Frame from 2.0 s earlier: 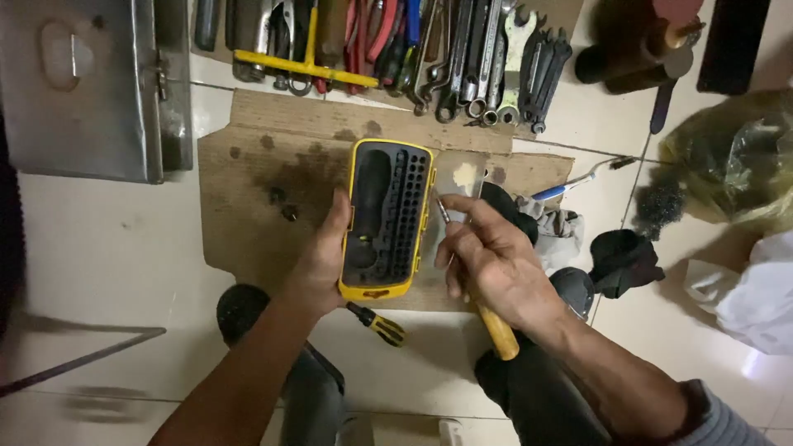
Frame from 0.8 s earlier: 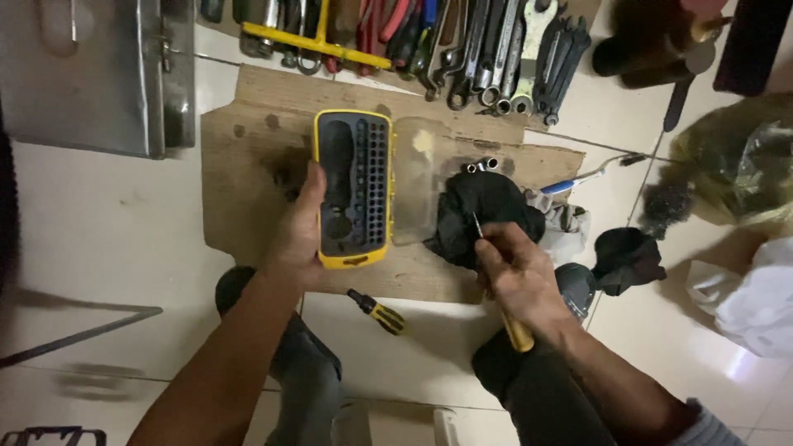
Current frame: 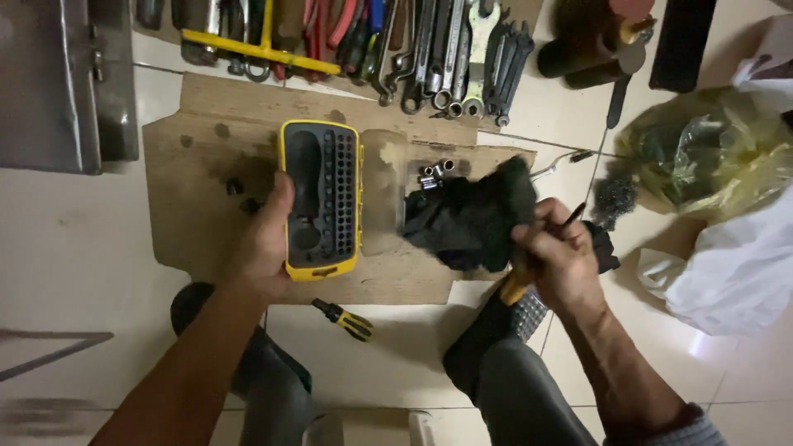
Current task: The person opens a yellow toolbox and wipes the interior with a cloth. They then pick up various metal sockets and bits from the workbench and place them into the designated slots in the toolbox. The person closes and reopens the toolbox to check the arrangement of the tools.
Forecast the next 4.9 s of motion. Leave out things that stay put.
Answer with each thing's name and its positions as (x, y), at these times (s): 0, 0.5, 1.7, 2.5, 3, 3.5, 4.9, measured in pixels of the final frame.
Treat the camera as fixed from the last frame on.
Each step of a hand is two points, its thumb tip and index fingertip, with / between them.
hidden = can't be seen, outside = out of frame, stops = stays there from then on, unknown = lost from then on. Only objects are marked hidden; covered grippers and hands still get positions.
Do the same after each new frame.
yellow bit case with clear lid: (320, 199) (383, 221) (383, 232) (358, 249) (329, 287) (350, 322) (324, 108)
yellow-handled screwdriver: (533, 263) hidden hidden (531, 243) (521, 273) hidden (422, 253)
black cloth: (473, 219) (436, 240) (434, 209) (444, 234) (443, 244) (505, 232) (524, 222)
left hand: (280, 179)/(337, 175) (363, 202)/(402, 203) (352, 198)/(399, 206) (325, 214)/(375, 234) (307, 255)/(337, 279) (359, 301)/(355, 296) (270, 105)/(271, 109)
right hand: (518, 236)/(532, 221) (411, 279)/(406, 254) (396, 235)/(393, 222) (482, 247)/(480, 229) (474, 296)/(487, 226) (550, 246)/(545, 204) (407, 239)/(418, 219)

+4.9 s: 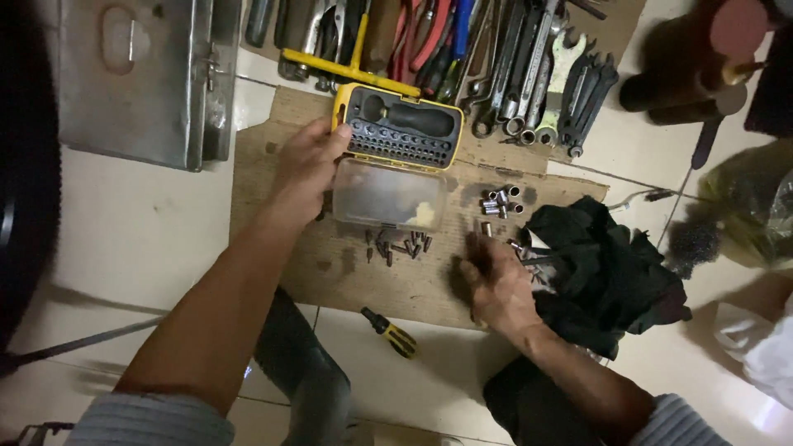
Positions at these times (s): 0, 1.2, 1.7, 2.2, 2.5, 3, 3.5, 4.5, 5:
yellow bit case with clear lid: (399, 128) (416, 159) stops
small chrome socket: hidden hidden (471, 230) (448, 249) (420, 214) (376, 159) hidden hidden hidden
small chrome socket: (514, 191) (514, 191) (514, 191) (514, 191) (514, 191) (514, 191) (514, 191) (492, 226) (502, 227)
left hand: (355, 123)/(352, 125) (367, 151)/(364, 153) (426, 213)/(426, 200) (444, 246)/(442, 241) (370, 161)/(363, 152) (382, 164)/(373, 150) (414, 222)/(410, 208) (492, 248)/(485, 217) (502, 238)/(502, 213)
right hand: (463, 262)/(475, 243) (507, 212)/(513, 198) (473, 241)/(482, 214) (445, 264)/(451, 235) (458, 269)/(459, 251) (465, 272)/(465, 261) (524, 215)/(527, 206) (510, 232)/(494, 217) (510, 234)/(487, 219)

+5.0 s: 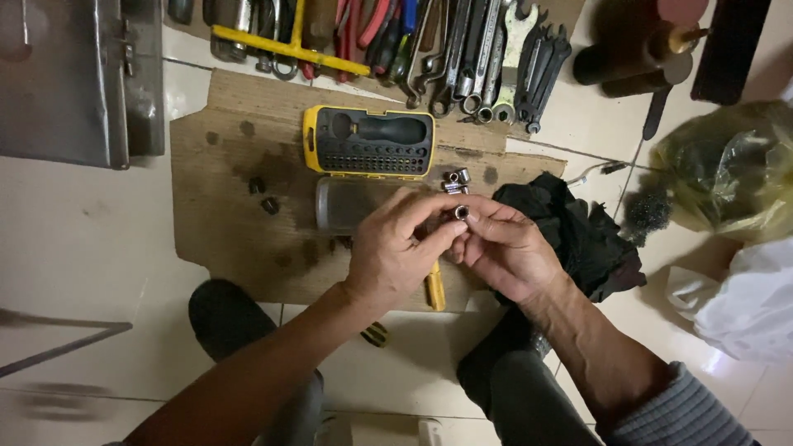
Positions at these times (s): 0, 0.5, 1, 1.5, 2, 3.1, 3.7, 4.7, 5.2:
small chrome socket: (461, 212) (439, 234) (395, 221) (320, 150) (329, 148) (327, 144) (316, 144) (402, 233) (428, 228)
left hand: (459, 224)/(458, 198) (449, 239)/(444, 218) (407, 230)/(399, 215) (330, 155)/(316, 135) (340, 158)/(322, 139) (337, 147)/(323, 141) (331, 144)/(318, 135) (385, 223)/(385, 219) (329, 151)/(312, 150)
right hand: (469, 219)/(446, 204) (456, 239)/(442, 223) (439, 245)/(426, 233) (444, 250)/(436, 251) (441, 252)/(437, 253) (440, 254)/(431, 254) (436, 251)/(430, 249) (389, 241)/(381, 217) (432, 231)/(420, 217)

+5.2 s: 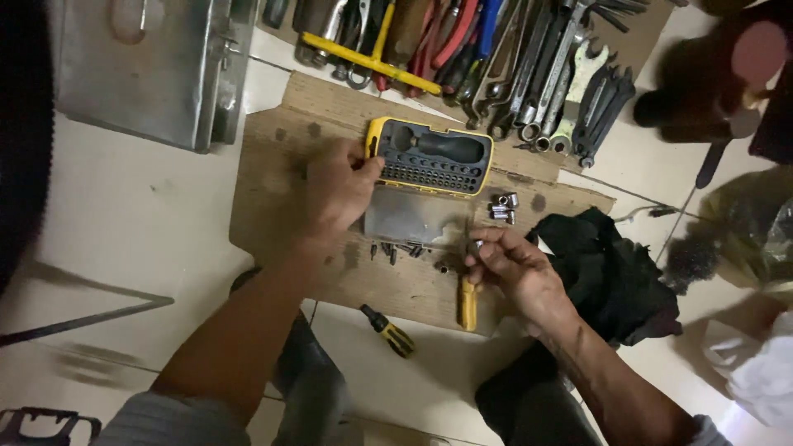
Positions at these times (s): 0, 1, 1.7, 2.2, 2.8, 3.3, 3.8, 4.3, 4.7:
yellow bit case with clear lid: (429, 157) (417, 155) (416, 166) (417, 196) stops
small chrome socket: (476, 245) (476, 261) (477, 263) (473, 265) (423, 231) (379, 200) (379, 193) (420, 221) (451, 230)
small chrome socket: hidden hidden hidden (514, 199) (514, 199) (514, 199) (514, 199) (513, 203) (493, 236)
left hand: (392, 160)/(373, 156) (366, 133)/(367, 117) (377, 153)/(366, 129) (373, 196)/(359, 163) (461, 278)/(452, 273) (389, 209)/(374, 193) (388, 195)/(376, 183) (424, 234)/(424, 217) (450, 240)/(458, 204)
right hand: (483, 249)/(470, 234) (478, 271)/(478, 256) (480, 274)/(479, 257) (475, 275)/(472, 259) (452, 286)/(464, 288) (453, 289)/(459, 276) (495, 258)/(502, 261) (505, 208)/(514, 197) (490, 248)/(490, 228)

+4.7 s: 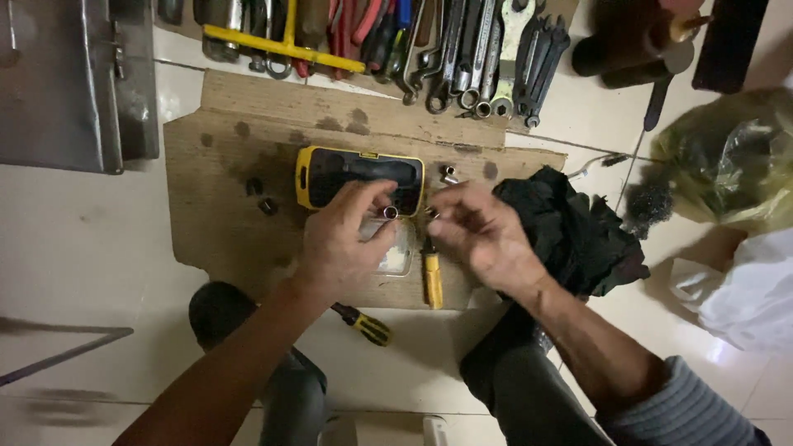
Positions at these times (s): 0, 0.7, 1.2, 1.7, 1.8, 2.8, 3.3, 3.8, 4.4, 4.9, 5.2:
yellow bit case with clear lid: (361, 181) (361, 181) (361, 181) (361, 181) (361, 181) (349, 182) (354, 199) (362, 201) (368, 217) (371, 217) (384, 245)
small chrome socket: (390, 213) (401, 218) (396, 260) (372, 269) (341, 257) (271, 246) (271, 243) (271, 240) hidden hidden hidden
small chrome socket: (432, 213) (415, 217) (410, 256) (389, 264) (353, 248) (275, 259) (271, 257) (268, 256) hidden hidden hidden
left hand: (394, 223)/(393, 185) (405, 225)/(414, 192) (409, 268)/(420, 240) (394, 274)/(390, 252) (364, 260)/(355, 240) (276, 245)/(258, 231) (294, 177)/(304, 196) (304, 168)/(303, 167) (306, 172)/(306, 199) (318, 180)/(315, 195) (305, 194)/(322, 203)
right hand: (432, 225)/(429, 205) (412, 234)/(408, 205) (408, 269)/(407, 248) (394, 272)/(395, 253) (408, 256)/(408, 230) (400, 249)/(377, 238) (411, 279)/(381, 255) (410, 205)/(413, 211) (422, 197)/(418, 199) (412, 211)/(415, 182) (425, 253)/(443, 218)

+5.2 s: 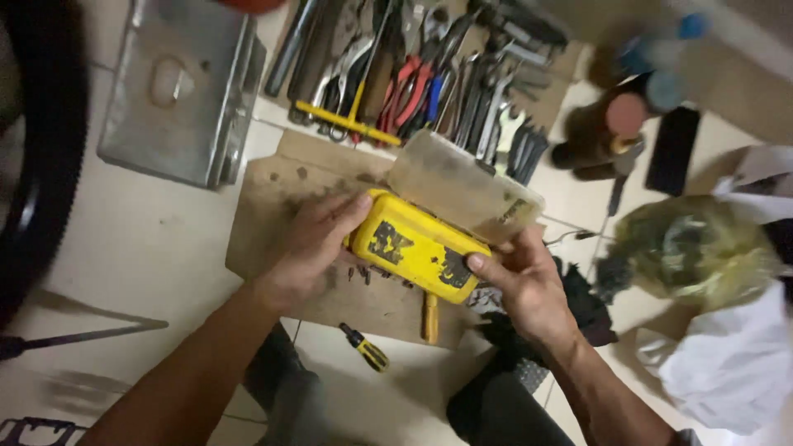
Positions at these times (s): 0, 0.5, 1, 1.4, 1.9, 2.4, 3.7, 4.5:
yellow bit case with clear lid: (420, 248) (485, 395) (513, 442) (522, 401) outside outside outside (723, 358)
left hand: (376, 191)/(376, 206) (352, 383)/(398, 290) outside outside/(319, 342) unknown
right hand: (457, 253)/(473, 229) outside outside/(685, 417) unknown

